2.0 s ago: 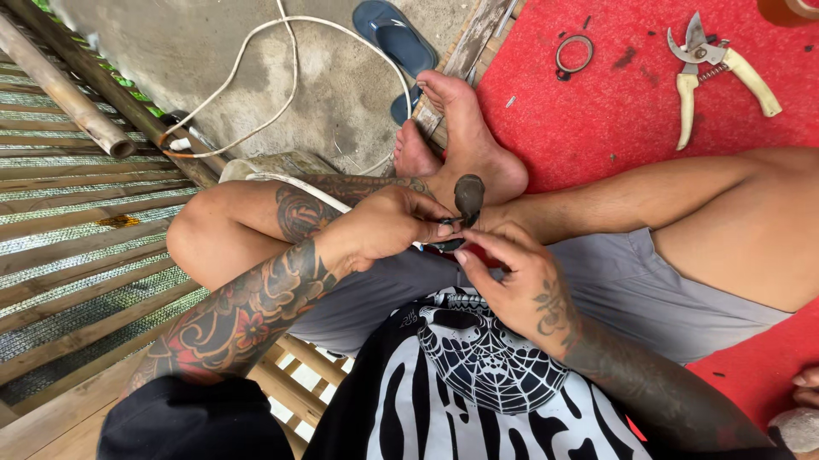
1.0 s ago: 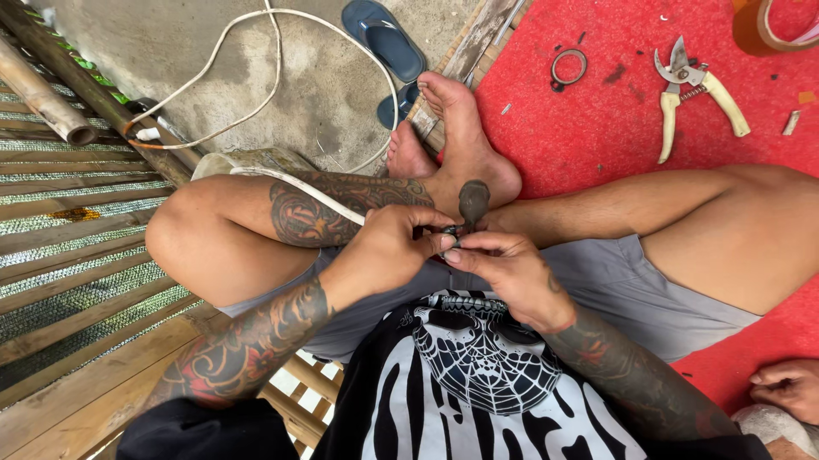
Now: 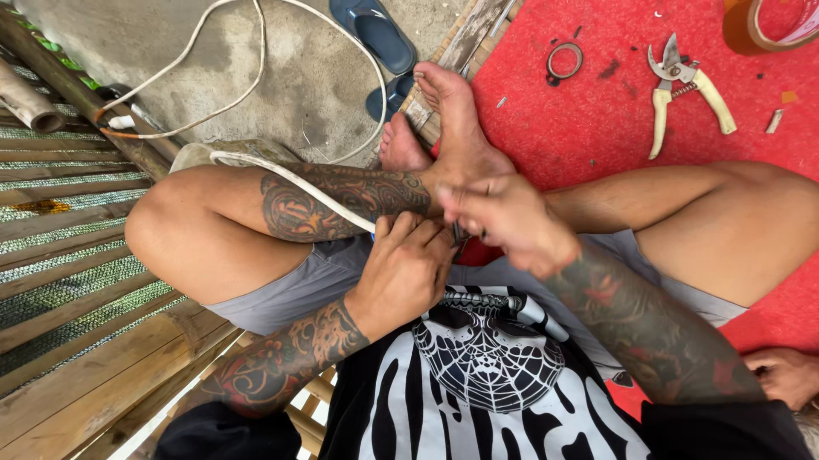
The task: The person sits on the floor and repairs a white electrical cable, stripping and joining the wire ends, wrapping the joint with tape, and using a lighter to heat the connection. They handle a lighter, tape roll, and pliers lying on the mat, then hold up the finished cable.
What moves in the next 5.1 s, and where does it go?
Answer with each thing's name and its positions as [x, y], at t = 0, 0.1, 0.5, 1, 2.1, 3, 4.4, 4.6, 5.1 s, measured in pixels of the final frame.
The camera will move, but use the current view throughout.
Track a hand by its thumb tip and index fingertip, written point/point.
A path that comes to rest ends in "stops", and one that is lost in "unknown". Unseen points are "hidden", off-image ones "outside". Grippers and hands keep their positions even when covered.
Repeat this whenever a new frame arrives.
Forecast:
white electrical cable with a dark round part on its taped end: [369, 227] [364, 228] [361, 234] [326, 198] [411, 200] [349, 160] [396, 211] [399, 214] [444, 205]
left hand: [447, 253]/[448, 242] [447, 254]/[447, 237] [447, 263]/[444, 232] [426, 206]/[429, 190] [442, 172]/[446, 173] [508, 178]/[517, 133] [492, 234]/[483, 209] [483, 253]/[488, 224] [464, 217]/[461, 167]
right hand: [444, 197]/[454, 224] [441, 182]/[448, 207] [428, 194]/[436, 220] [454, 264]/[441, 274] [460, 202]/[473, 176] [563, 177]/[556, 181] [478, 179]/[497, 202] [473, 184]/[494, 206] [525, 88]/[511, 94]

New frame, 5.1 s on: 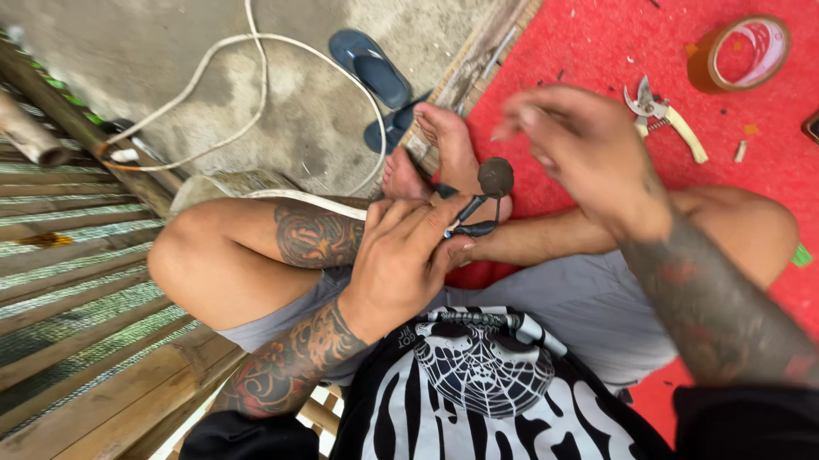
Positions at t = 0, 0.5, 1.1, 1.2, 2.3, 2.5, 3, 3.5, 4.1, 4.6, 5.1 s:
white electrical cable with a dark round part on its taped end: [448, 233] [414, 182] [429, 179] [430, 172] [372, 177] [401, 175] [414, 217] [420, 243] [452, 203] [458, 197] [451, 225]
left hand: [466, 243]/[463, 198] [430, 192]/[437, 144] [452, 183]/[454, 148] [458, 184]/[461, 141] [466, 178]/[490, 150] [486, 187]/[508, 154] [510, 235]/[496, 219] [495, 257]/[503, 232] [476, 220]/[471, 162] [476, 178]/[476, 124] [451, 273]/[470, 275]
right hand: [518, 128]/[505, 132] [447, 194]/[431, 183] [442, 186]/[453, 117] [442, 185]/[443, 128] [478, 209]/[468, 199] [516, 186]/[506, 207] [497, 185]/[505, 203] [456, 154]/[479, 183] [461, 214]/[450, 173] [513, 193]/[489, 171] [504, 204]/[490, 204]

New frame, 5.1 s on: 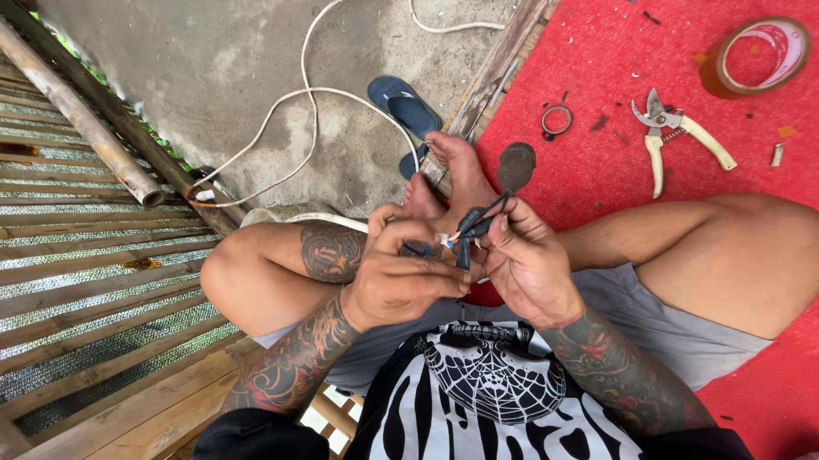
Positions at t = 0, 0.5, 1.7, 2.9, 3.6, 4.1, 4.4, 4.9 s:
white electrical cable with a dark round part on its taped end: [448, 240] [451, 244] [452, 238] [482, 239] [488, 234] [481, 223] [474, 231] [475, 236]
left hand: [447, 284]/[461, 285] [451, 189]/[451, 174] [468, 209]/[468, 189] [504, 214]/[487, 157] [507, 202]/[493, 159] [501, 196]/[492, 161] [493, 200]/[488, 171] [479, 228]/[479, 186]
right hand: [502, 221]/[489, 221] [507, 224]/[496, 223] [496, 218]/[487, 219] [498, 235]/[498, 232] [494, 247]/[512, 223] [483, 268]/[498, 266] [476, 268]/[508, 233] [495, 256]/[504, 252]

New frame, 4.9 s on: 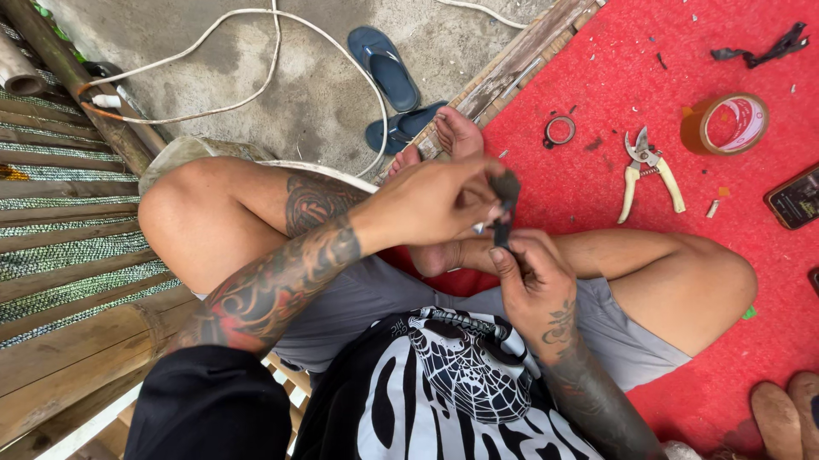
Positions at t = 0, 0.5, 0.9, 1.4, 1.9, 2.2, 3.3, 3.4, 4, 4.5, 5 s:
white electrical cable with a dark round part on its taped end: [481, 226] [470, 261] [460, 270] [454, 285] [453, 278] [441, 245] [507, 194] [509, 198] [516, 230] [505, 281] [495, 279]
left hand: [491, 219]/[496, 176] [476, 278]/[478, 257] [468, 291]/[458, 271] [449, 297]/[456, 268] [446, 284]/[465, 267] [437, 258]/[454, 236] [495, 196]/[510, 185] [502, 198]/[517, 186] [510, 233]/[512, 229] [497, 295]/[506, 274] [486, 286]/[504, 269]
right hand: [496, 249]/[504, 247] [501, 267]/[508, 243] [467, 253]/[466, 242] [450, 258]/[462, 260] [380, 150]/[403, 120] [401, 157]/[429, 112] [525, 227]/[508, 218] [534, 222]/[520, 214] [520, 246]/[524, 255] [417, 141]/[459, 101] [509, 230]/[525, 240]

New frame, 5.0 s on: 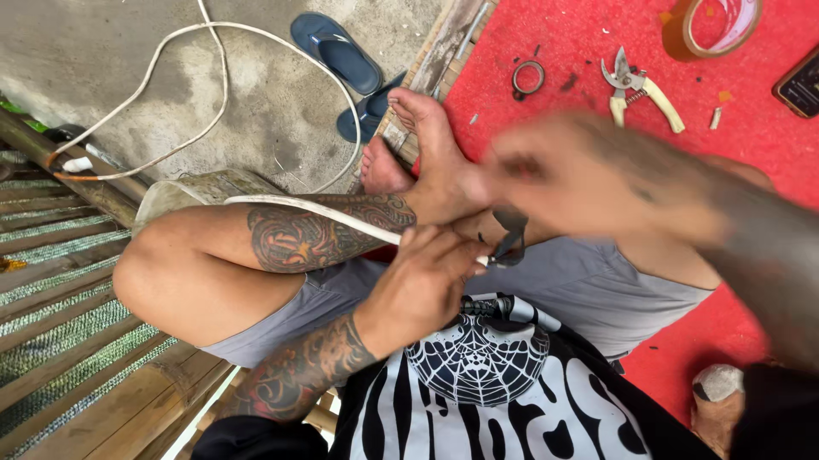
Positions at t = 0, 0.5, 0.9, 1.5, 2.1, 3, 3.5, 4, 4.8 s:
white electrical cable with a dark round part on its taped end: [482, 261] [436, 188] [452, 181] [467, 204] [459, 262] [415, 202] [474, 178] [534, 244] [471, 150]
green lighter: [784, 213] [784, 213] [784, 213] [784, 213] [784, 213] [784, 213] [780, 212] [786, 242] [527, 164]
left hand: [474, 269]/[489, 248] [445, 197]/[449, 189] [450, 186]/[450, 174] [460, 218]/[464, 207] [462, 277]/[465, 254] [415, 211]/[426, 198] [482, 197]/[489, 190] [564, 230]/[569, 248] [469, 136]/[481, 142]
right hand: [481, 209]/[503, 213] [448, 211]/[449, 191] [463, 210]/[483, 202] [488, 204]/[484, 196] [364, 129]/[406, 81] [405, 146]/[422, 81] [670, 158]/[708, 143] [758, 232]/[785, 232] [547, 168]/[506, 173]

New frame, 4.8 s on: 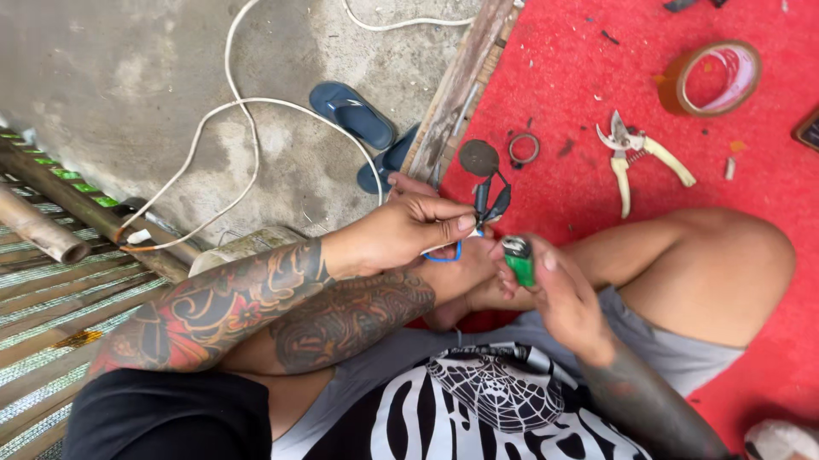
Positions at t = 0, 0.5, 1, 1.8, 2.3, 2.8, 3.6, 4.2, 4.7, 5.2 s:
white electrical cable with a dark round part on its taped end: [471, 233] [485, 264] [478, 282] [484, 286] [486, 286] [488, 291] [497, 287] [498, 293] [497, 300] [499, 280]
green lighter: [518, 261] [527, 302] [526, 308] [525, 310] [524, 312] [519, 312] [576, 320] [594, 349] [551, 375] [542, 304]
left hand: [466, 223]/[481, 222] [483, 282]/[501, 258] [473, 308]/[498, 268] [474, 308]/[478, 265] [479, 310]/[482, 272] [464, 308]/[485, 270] [470, 304]/[488, 266] [472, 309]/[491, 270] [473, 317]/[495, 276] [502, 306]/[503, 258]
right hand: [544, 253]/[507, 253] [540, 259]/[525, 303] [535, 284]/[512, 307] [537, 291]/[519, 291] [535, 294]/[529, 301] [538, 292]/[526, 297] [542, 296]/[558, 289] [558, 302]/[574, 307] [523, 319]/[533, 319] [507, 289]/[506, 276]

